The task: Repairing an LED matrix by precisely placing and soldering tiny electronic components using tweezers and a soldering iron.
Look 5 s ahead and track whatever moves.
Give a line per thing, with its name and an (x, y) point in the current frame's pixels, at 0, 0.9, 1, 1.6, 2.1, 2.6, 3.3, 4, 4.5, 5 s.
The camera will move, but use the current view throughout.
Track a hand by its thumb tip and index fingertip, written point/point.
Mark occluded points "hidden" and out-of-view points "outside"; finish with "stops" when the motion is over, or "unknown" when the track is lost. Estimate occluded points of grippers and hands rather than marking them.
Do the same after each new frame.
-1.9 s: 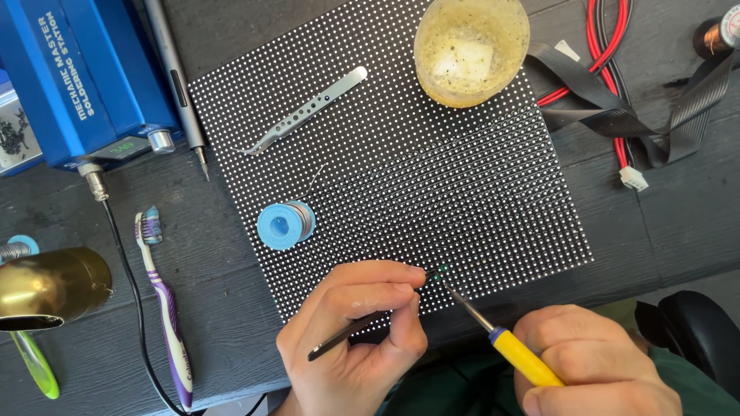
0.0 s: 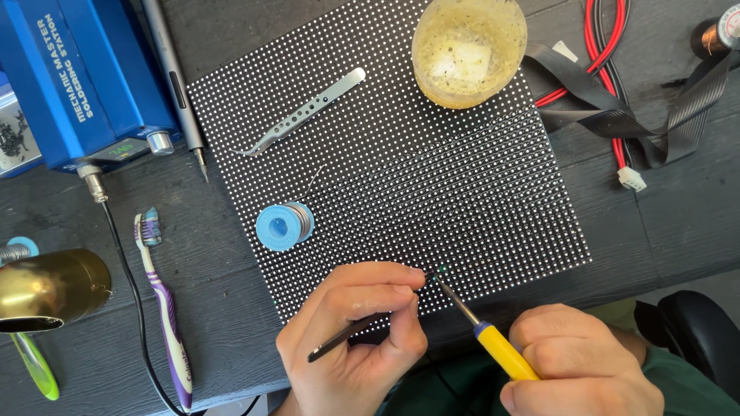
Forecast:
yellow and blue soldering iron: (508, 355) (509, 354) (509, 353) (509, 353) (508, 353) (518, 355) (510, 355) (506, 353) (507, 355) (522, 357)
right hand: (531, 405)/(511, 398) (531, 403)/(515, 395) (538, 405)/(514, 397) (531, 402)/(514, 397) (531, 404)/(515, 399) (545, 412)/(529, 397) (528, 410)/(517, 398) (525, 404)/(513, 395) (532, 410)/(512, 401) outside/(533, 402)

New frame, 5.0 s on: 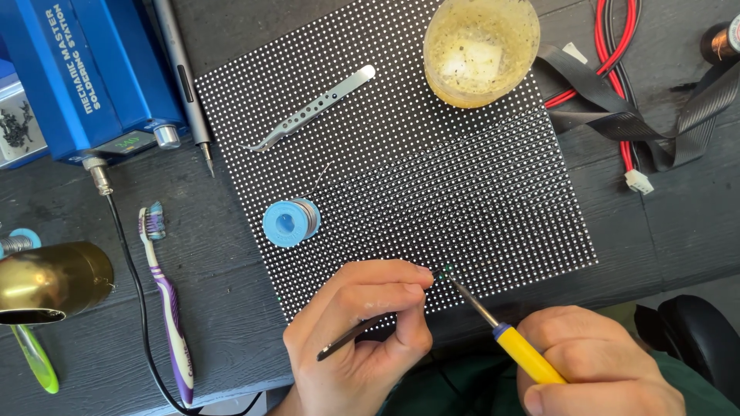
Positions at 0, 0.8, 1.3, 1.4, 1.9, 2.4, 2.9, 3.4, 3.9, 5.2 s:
yellow and blue soldering iron: (530, 356) (528, 359) (519, 357) (517, 357) (514, 358) (509, 357) (510, 358) (510, 358) (533, 359) (651, 369)
black tweezers: (361, 328) (360, 329) (356, 325) (356, 325) (357, 327) (357, 328) (357, 329) (358, 329) (358, 330) (419, 376)
left hand: (421, 286)/(418, 298) (419, 285)/(420, 297) (416, 288)/(414, 298) (416, 288)/(414, 298) (418, 287)/(415, 299) (418, 288)/(416, 297) (419, 291)/(416, 300) (419, 291)/(416, 301) (419, 290)/(416, 301) (431, 376)/(448, 341)
right hand: (556, 415)/(540, 401) (553, 415)/(537, 403) (537, 410)/(530, 401) (539, 411)/(529, 400) (531, 410)/(520, 400) (534, 411)/(514, 402) (533, 413)/(514, 402) (532, 411)/(514, 401) outside/(547, 404) outside

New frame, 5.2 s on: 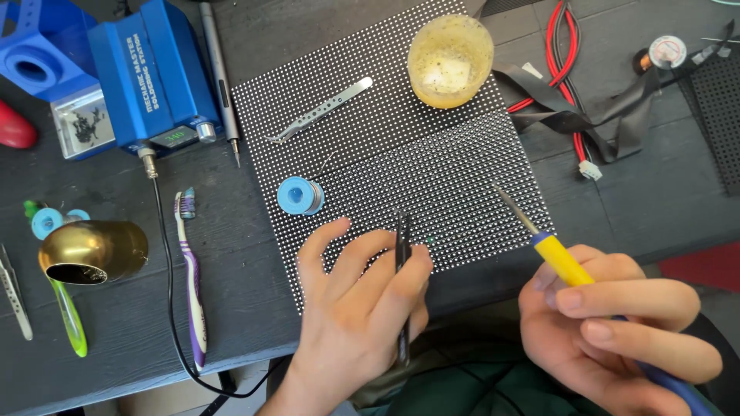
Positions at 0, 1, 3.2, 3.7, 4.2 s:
yellow and blue soldering iron: (572, 270) (598, 268) hidden (18, 97) outside
black tweezers: (402, 283) (399, 311) hidden hidden outside
left hand: (411, 283)/(424, 257) (438, 308)/(428, 320) unknown
right hand: outside/(612, 339) (668, 412)/(596, 333) outside outside outside

